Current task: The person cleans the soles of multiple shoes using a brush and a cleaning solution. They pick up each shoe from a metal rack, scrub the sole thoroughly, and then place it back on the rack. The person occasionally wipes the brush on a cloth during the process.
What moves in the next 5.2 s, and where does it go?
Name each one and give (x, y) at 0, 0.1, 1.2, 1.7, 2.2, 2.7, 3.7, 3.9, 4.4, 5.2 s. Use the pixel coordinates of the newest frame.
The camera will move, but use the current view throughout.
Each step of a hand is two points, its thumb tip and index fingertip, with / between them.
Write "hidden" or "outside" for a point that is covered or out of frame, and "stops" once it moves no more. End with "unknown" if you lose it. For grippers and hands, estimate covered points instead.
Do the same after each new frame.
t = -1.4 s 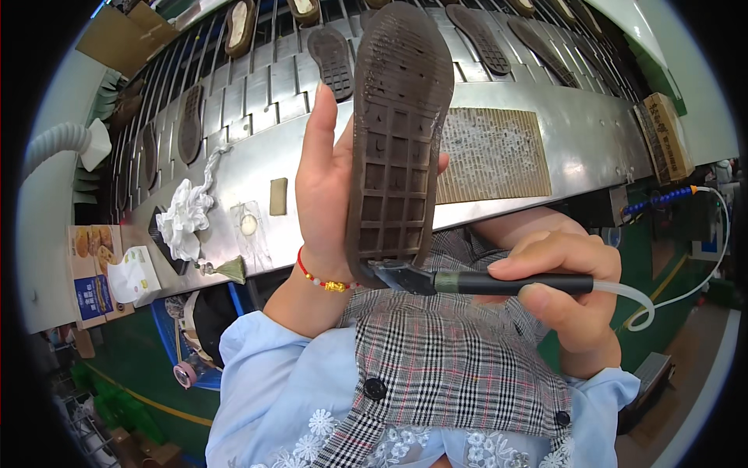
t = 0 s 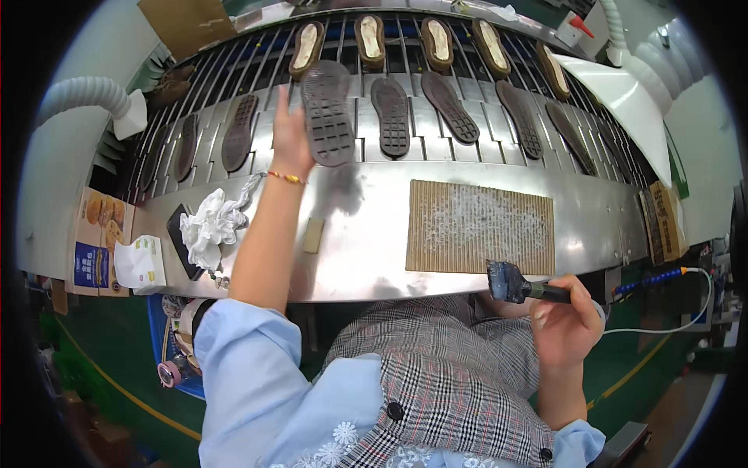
brown rubber shoe sole: (327, 113) (310, 114) (395, 142) stops
brown rubber shoe sole: (240, 132) (240, 132) (434, 207) (407, 187) (403, 190) (429, 216) (469, 270) (471, 270) (428, 231) (439, 225)
black-handled brush with feed tube: (534, 289) (534, 288) (508, 291) (463, 353) (448, 368) (461, 379) (551, 327) (560, 321) (549, 269) (498, 308)
left hand: (290, 93)/(338, 92) (275, 94)/(290, 97) (387, 204)/(438, 183) (358, 211)/(402, 159) (337, 171)/(402, 131) (384, 166)/(448, 156) (401, 193)/(487, 221) (403, 199)/(486, 219) (418, 214)/(455, 213) (417, 234)/(451, 208)
right hand: (582, 292)/(556, 285) (578, 287)/(553, 281) (544, 312)/(533, 279) (472, 389)/(484, 365) (468, 391)/(474, 369) (485, 402)/(478, 389) (577, 373)/(560, 364) (586, 371)/(577, 351) (596, 282)/(566, 258) (526, 327)/(512, 301)

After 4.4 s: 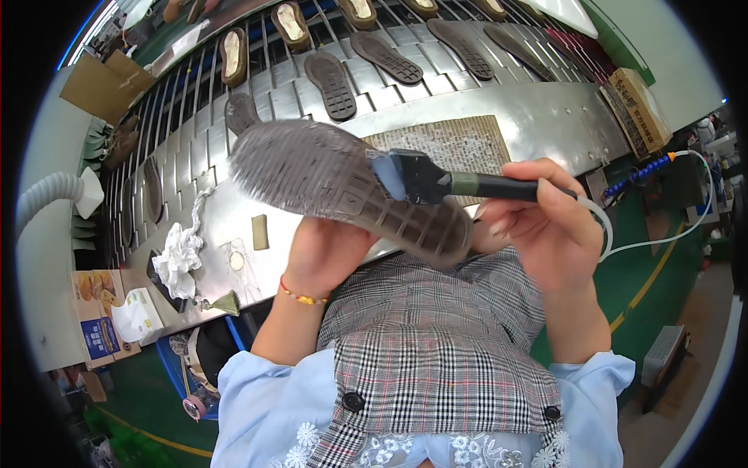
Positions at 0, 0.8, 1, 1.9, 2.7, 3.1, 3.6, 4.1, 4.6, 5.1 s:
brown rubber shoe sole: (348, 190) (349, 179) (323, 169) (275, 161) (341, 181) (368, 196) (381, 208) (368, 211) (305, 154) (235, 128)
black-handled brush with feed tube: (482, 185) (423, 249) (416, 267) (406, 309) (430, 301) (456, 291) (484, 296) (540, 250) (391, 314) (412, 245)
left hand: (333, 177)/(377, 162) (328, 197)/(363, 158) (303, 199)/(334, 154) (250, 172)/(275, 115) (270, 164)/(360, 146) (285, 169)/(376, 163) (262, 185)/(375, 182) (260, 197)/(354, 177) (273, 165)/(326, 139) (194, 134)/(230, 99)
right hand: (551, 184)/(500, 165) (464, 264)/(443, 236) (449, 294)/(436, 251) (441, 334)/(425, 305) (474, 336)/(441, 320) (506, 333)/(482, 326) (552, 335)/(521, 321) (608, 286)/(586, 269) (419, 347)/(409, 315) (445, 282)/(435, 245)

